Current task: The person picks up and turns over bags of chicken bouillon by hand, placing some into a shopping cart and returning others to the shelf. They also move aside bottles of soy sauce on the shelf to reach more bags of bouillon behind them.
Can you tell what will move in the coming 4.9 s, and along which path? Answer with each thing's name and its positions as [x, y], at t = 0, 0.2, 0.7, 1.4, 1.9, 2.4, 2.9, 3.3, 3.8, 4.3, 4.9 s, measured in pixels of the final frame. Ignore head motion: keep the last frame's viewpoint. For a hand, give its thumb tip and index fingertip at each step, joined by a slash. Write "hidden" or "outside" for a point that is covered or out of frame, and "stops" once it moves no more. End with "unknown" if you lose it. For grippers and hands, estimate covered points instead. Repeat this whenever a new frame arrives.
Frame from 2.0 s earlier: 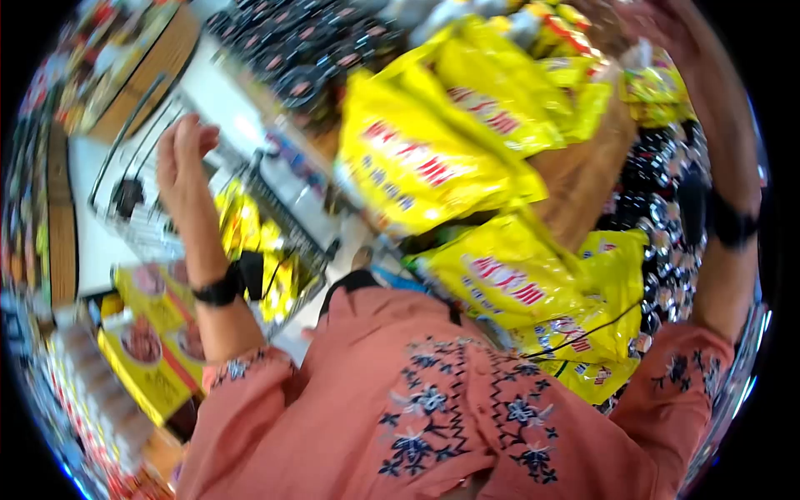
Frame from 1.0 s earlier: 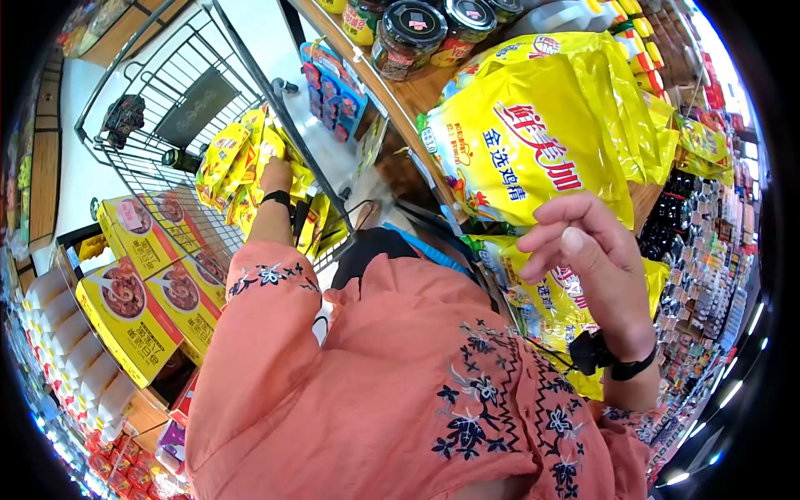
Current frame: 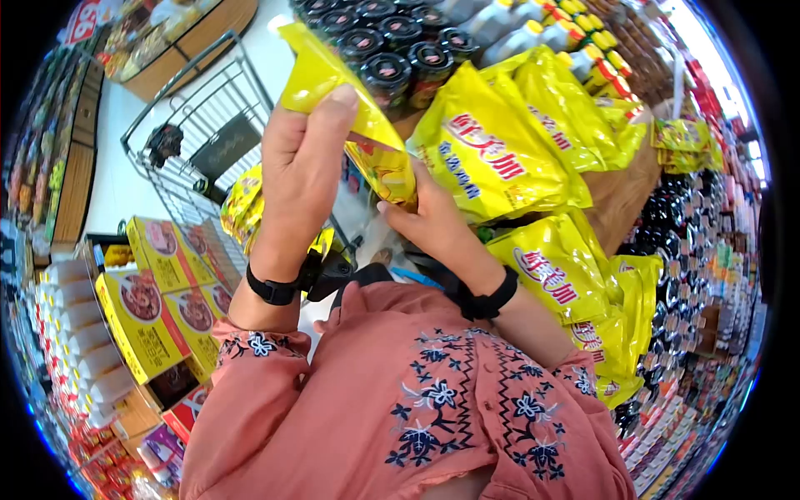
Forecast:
yellow spouted chicken bouillon pouch: [352, 115] [426, 89] [505, 100] [533, 153] [534, 159] [530, 155] [538, 157] [581, 181] [715, 125] [678, 115] [662, 119]
left hand: [342, 95]/[356, 85] [475, 71]/[486, 76] [445, 91]/[442, 74] [541, 186]/[529, 148] [550, 148]/[536, 143] [517, 85]/[545, 140] [554, 158]/[553, 138] [606, 149]/[601, 140] [652, 73]/[642, 59] [564, 15]/[546, 14] [529, 27]/[508, 22]
right hand: [380, 207]/[393, 162] [414, 190]/[417, 165] [538, 209]/[500, 198] [586, 238]/[559, 204] [591, 232]/[563, 205] [620, 255]/[598, 212] [619, 246]/[589, 222] [668, 245]/[641, 219] [745, 148]/[736, 148] [685, 110]/[682, 117] [664, 122]/[665, 129]

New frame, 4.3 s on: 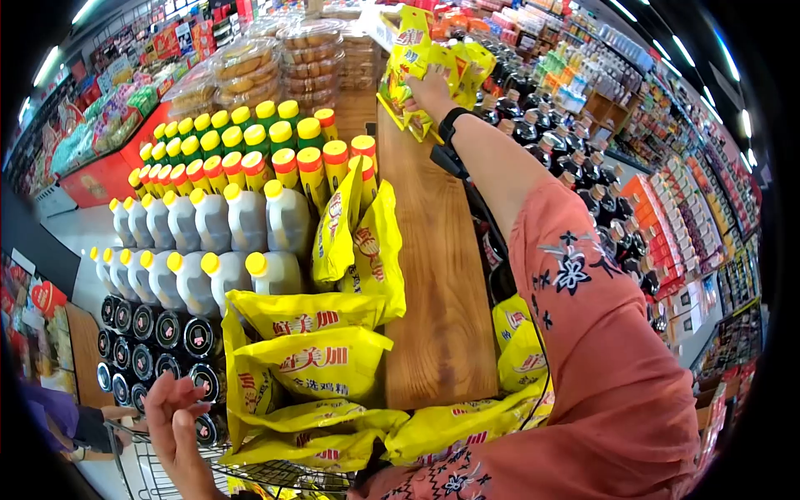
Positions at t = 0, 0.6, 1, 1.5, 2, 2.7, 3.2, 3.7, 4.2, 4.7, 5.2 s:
yellow spouted chicken bouillon pouch: [410, 70] [404, 86] [407, 86] [408, 87] [407, 88] [396, 96] [365, 132] stops
left hand: [174, 410]/[175, 380] [189, 405]/[183, 387] [195, 403]/[192, 385] [196, 398]/[192, 382] [197, 405]/[195, 390] [198, 417]/[195, 402] [196, 420]/[192, 406] [179, 446]/[177, 427] outside outside [294, 495]/outside
right hand: [404, 76]/[410, 84] [405, 103]/[413, 104] [413, 104]/[422, 116] [405, 110]/[405, 123] [406, 112]/[402, 124] [405, 115]/[403, 124] [394, 120]/[396, 124] [395, 87]/[393, 94] [332, 367]/[301, 319] outside outside

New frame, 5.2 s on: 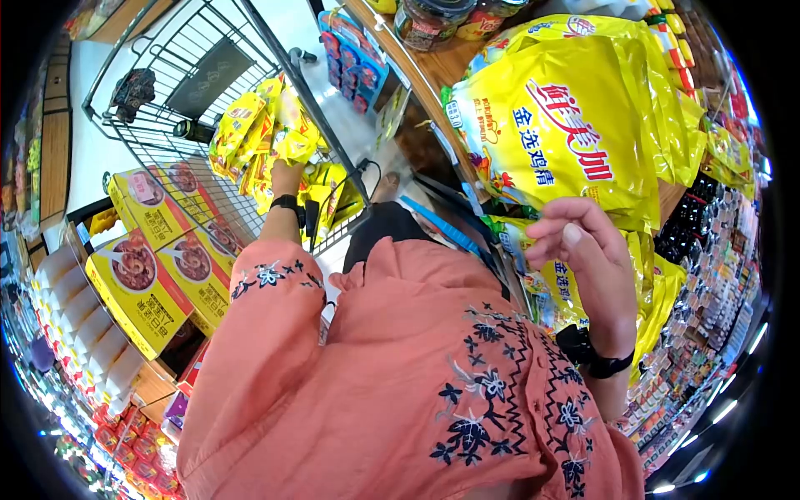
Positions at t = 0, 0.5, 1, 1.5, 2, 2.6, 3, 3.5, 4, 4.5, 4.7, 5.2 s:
yellow spouted chicken bouillon pouch: [292, 146] [290, 148] [255, 210] [478, 389] [494, 386] [517, 401] [549, 392] [576, 392] [631, 370] [737, 329] [761, 258] [739, 156]
left hand: [301, 164]/[286, 165] [291, 166]/[289, 169] [214, 211]/[230, 203] [493, 472]/[500, 451] [507, 425]/[527, 364] [526, 450]/[540, 376] [508, 431]/[524, 388] [551, 434]/[572, 392] [620, 406]/[645, 356] [690, 286]/[706, 243] [687, 260]/[697, 225] [695, 209]/[698, 189]
right hand: [569, 227]/[548, 211] [522, 227]/[504, 218] [446, 311]/[452, 266] [458, 379]/[474, 343] [507, 420]/[509, 379] [524, 439]/[525, 409] [554, 439]/[553, 404] [585, 433]/[578, 405] [627, 420]/[632, 387] [732, 369]/[729, 345] unknown

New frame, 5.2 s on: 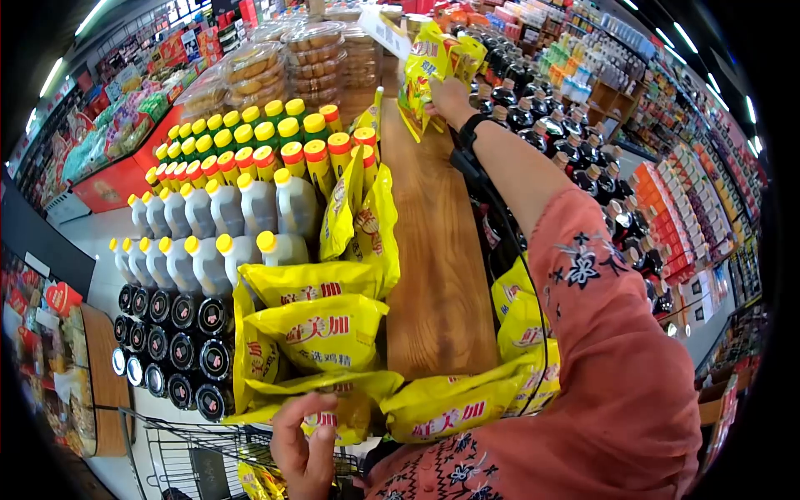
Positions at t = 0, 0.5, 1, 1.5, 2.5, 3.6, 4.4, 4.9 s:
yellow spouted chicken bouillon pouch: [422, 77] [407, 82] [410, 81] [410, 83] [413, 81] [416, 103] stops
yellow spouted chicken bouillon pouch: hidden hidden hidden hidden hidden hidden outside [307, 497]
left hand: [322, 422]/[315, 398] [293, 402]/[287, 387] [305, 407]/[299, 390] [308, 399]/[304, 385] [311, 413]/[308, 397] [243, 439]/[251, 429] outside outside
right hand: [427, 78]/[429, 89] [411, 86]/[416, 92] [415, 94]/[418, 94] [416, 92]/[420, 89] [418, 96]/[423, 100] [392, 64]/[381, 69] outside outside

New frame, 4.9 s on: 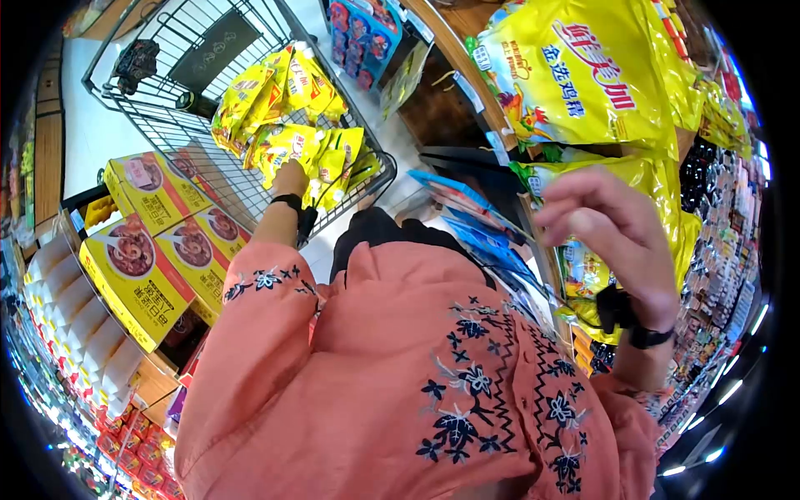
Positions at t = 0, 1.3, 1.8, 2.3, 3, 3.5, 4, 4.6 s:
yellow spouted chicken bouillon pouch: [288, 150] [305, 105] [596, 133] [652, 190] [669, 242] [675, 256] [683, 254] [705, 181]
left hand: [304, 174]/[294, 168] [244, 107]/[281, 72] [521, 67]/[507, 53] [627, 235]/[613, 176] [640, 289]/[644, 231] [662, 308]/[665, 265] [681, 271]/[670, 229] [692, 222]/[691, 248]
right hand: [574, 216]/[552, 196] [356, 176]/[372, 94] [599, 218]/[570, 165] [659, 255]/[634, 212] [672, 293]/[661, 260] [674, 292]/[662, 268] [684, 307]/[675, 277] [699, 341]/[715, 292]

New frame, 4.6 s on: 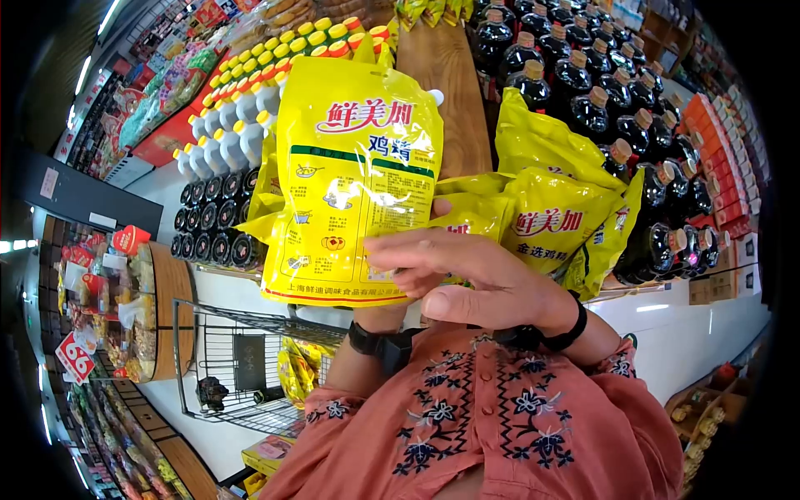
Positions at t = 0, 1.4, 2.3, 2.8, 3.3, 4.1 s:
yellow spouted chicken bouillon pouch: [352, 181] outside outside outside [457, 21] [457, 21]
left hand: [376, 224]/[424, 209] [325, 174]/[312, 144] [342, 171]/[326, 151] [341, 192]/[334, 169] [306, 245]/[296, 225] [270, 387]/[281, 388]
right hand: [427, 308]/[379, 257] outside [463, 14]/[471, 16] [470, 14]/[480, 13] outside [250, 328]/[255, 330]

